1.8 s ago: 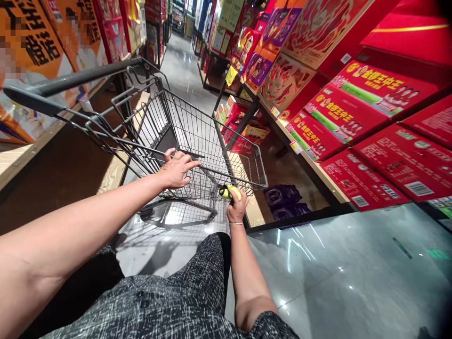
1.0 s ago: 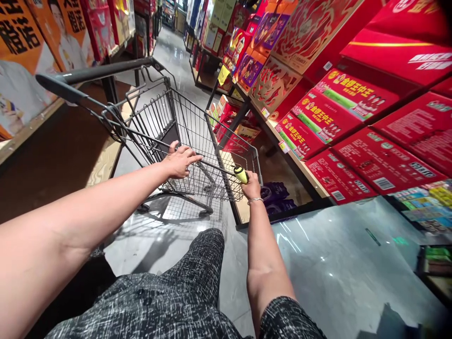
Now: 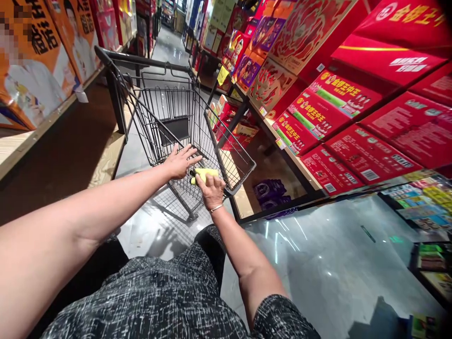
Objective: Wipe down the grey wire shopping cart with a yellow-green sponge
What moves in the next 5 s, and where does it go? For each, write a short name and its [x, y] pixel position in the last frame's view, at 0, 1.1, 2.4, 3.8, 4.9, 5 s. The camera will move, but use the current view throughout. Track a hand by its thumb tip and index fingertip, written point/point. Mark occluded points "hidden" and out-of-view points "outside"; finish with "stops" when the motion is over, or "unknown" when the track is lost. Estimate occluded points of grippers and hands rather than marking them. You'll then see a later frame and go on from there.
grey wire shopping cart: [182, 134] [177, 138] [179, 140] [167, 144] stops
yellow-green sponge cloth: [205, 175] [190, 207] [157, 184] [148, 194] [143, 174] [153, 177]
left hand: [185, 170]/[202, 157] [172, 175]/[193, 167] [143, 165]/[163, 150] [127, 165]/[135, 158] [120, 184]/[134, 171] [119, 183]/[133, 171]
right hand: [202, 186]/[195, 176] [181, 218]/[181, 220] [160, 189]/[152, 184] [153, 202]/[140, 197] [152, 182]/[137, 176] [163, 182]/[149, 177]

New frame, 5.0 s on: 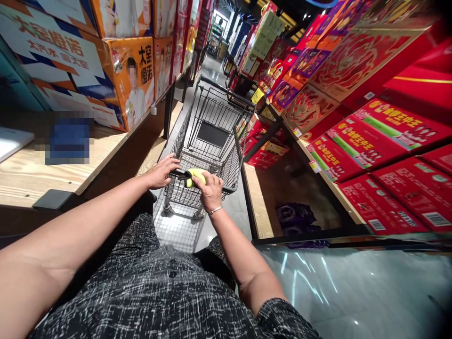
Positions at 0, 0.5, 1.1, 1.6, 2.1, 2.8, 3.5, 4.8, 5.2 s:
grey wire shopping cart: [208, 151] [207, 150] [207, 151] [207, 151] [208, 151] [208, 150] [207, 148] [208, 151] [220, 150]
yellow-green sponge cloth: [195, 177] [229, 188] [198, 182] [196, 209] [220, 189] [214, 182] [227, 179] [200, 181] [203, 176]
left hand: [168, 178]/[180, 170] [173, 178]/[181, 171] [170, 176]/[179, 169] [169, 176]/[179, 169] [174, 177]/[184, 164] [183, 185]/[195, 174] [183, 184]/[194, 175] [168, 169]/[178, 155] [179, 180]/[196, 170]
right hand: [202, 183]/[192, 177] [233, 196]/[226, 187] [195, 191]/[187, 186] [197, 214]/[192, 210] [218, 196]/[213, 191] [218, 192]/[209, 184] [233, 181]/[223, 178] [208, 183]/[200, 182] [212, 183]/[203, 175]

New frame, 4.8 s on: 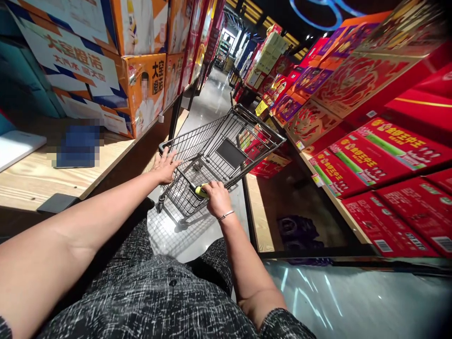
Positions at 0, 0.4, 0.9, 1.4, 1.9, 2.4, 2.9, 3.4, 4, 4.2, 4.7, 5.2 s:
grey wire shopping cart: [212, 160] [224, 161] [228, 166] [225, 165] [224, 164] stops
yellow-green sponge cloth: [202, 190] [206, 185] [238, 178] [190, 190] [181, 206] [205, 180] [187, 193] [233, 173] [194, 171] [188, 177] [193, 186] [204, 179]
left hand: [171, 176]/[181, 163] [181, 188]/[199, 179] [190, 177]/[196, 183] [187, 164]/[191, 180] [188, 175]/[188, 179] [185, 175]/[187, 157] [179, 172]/[185, 160] [174, 167]/[182, 163] [186, 169]/[180, 178] [183, 166]/[184, 159] [180, 172]/[185, 164] [194, 175]/[199, 163]
right hand: [210, 193]/[202, 191] [214, 193]/[205, 185] [238, 191]/[236, 175] [188, 199]/[183, 196] [180, 215]/[173, 213] [207, 185]/[201, 182] [191, 198]/[183, 196] [242, 181]/[235, 172] [196, 178]/[189, 172] [186, 184]/[179, 179] [198, 188]/[191, 184] [204, 185]/[200, 181]

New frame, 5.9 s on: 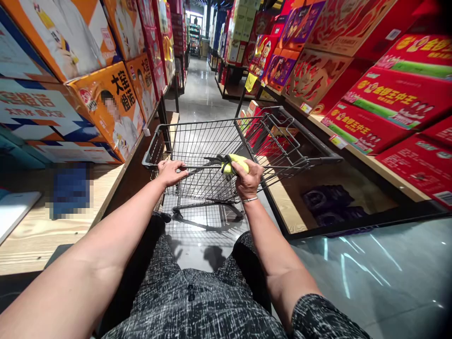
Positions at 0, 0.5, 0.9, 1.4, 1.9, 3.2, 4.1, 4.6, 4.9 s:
grey wire shopping cart: [225, 158] [227, 160] [227, 162] [229, 163] [226, 164] [222, 167] [220, 164] [217, 160] [214, 163]
yellow-green sponge cloth: [235, 165] [211, 201] [246, 181] [222, 207] [285, 185] [230, 175] [253, 200] [263, 197] [336, 184]
left hand: [188, 172]/[186, 170] [186, 169]/[183, 174] [197, 171]/[200, 166] [215, 184]/[218, 174] [213, 181]/[215, 174] [210, 177]/[208, 173] [231, 184]/[231, 174] [221, 180]/[228, 173] [221, 179]/[225, 174]
right hand: [237, 168]/[233, 163] [217, 205]/[208, 204] [250, 184]/[244, 178] [227, 214]/[218, 212] [286, 190]/[282, 181] [238, 186]/[226, 175] [257, 212]/[249, 202] [269, 203]/[261, 195] [336, 197]/[334, 181]

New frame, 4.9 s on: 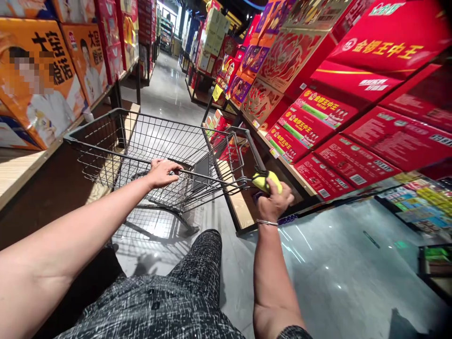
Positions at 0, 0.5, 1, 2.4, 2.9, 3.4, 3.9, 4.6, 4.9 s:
grey wire shopping cart: [173, 160] [172, 157] [173, 163] [166, 156] [171, 155] [171, 156] [175, 154] [166, 153] [169, 151]
yellow-green sponge cloth: [267, 182] [240, 173] [245, 186] [242, 151] [211, 175] [190, 210] [241, 167] [225, 166] [251, 164]
left hand: [179, 176]/[183, 172] [178, 177]/[182, 174] [178, 171]/[175, 175] [175, 180]/[173, 185] [174, 173]/[172, 178] [167, 168]/[166, 173] [161, 160]/[166, 159] [176, 187]/[184, 172] [159, 181]/[166, 173]
right hand: [266, 191]/[266, 179] [243, 174]/[237, 173] [250, 192]/[243, 181] [244, 158]/[243, 153] [218, 181]/[204, 171] [193, 226]/[190, 232] [247, 176]/[239, 168] [233, 178]/[223, 163] [254, 175]/[253, 163]

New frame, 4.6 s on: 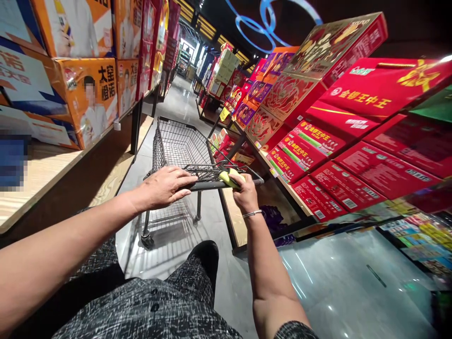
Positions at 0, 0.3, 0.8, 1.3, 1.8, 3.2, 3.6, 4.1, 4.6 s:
grey wire shopping cart: [185, 162] [187, 161] [187, 158] [181, 157] [177, 154] [172, 152] [183, 151] [187, 149] [188, 149]
yellow-green sponge cloth: [230, 178] [253, 179] [201, 175] [231, 178] [187, 174] [224, 184] [233, 182] [218, 168] [220, 163]
left hand: [190, 191]/[197, 179] [177, 184]/[181, 178] [185, 181]/[191, 163] [169, 174]/[178, 162] [169, 175]/[179, 157] [202, 192]/[205, 178] [219, 198]/[215, 182] [212, 197]/[207, 185] [212, 198]/[206, 186]
right hand: [236, 190]/[229, 176] [255, 189]/[254, 178] [201, 190]/[202, 171] [234, 186]/[231, 176] [183, 187]/[184, 177] [229, 192]/[225, 180] [228, 191]/[237, 183] [219, 174]/[220, 167] [222, 171]/[222, 161]

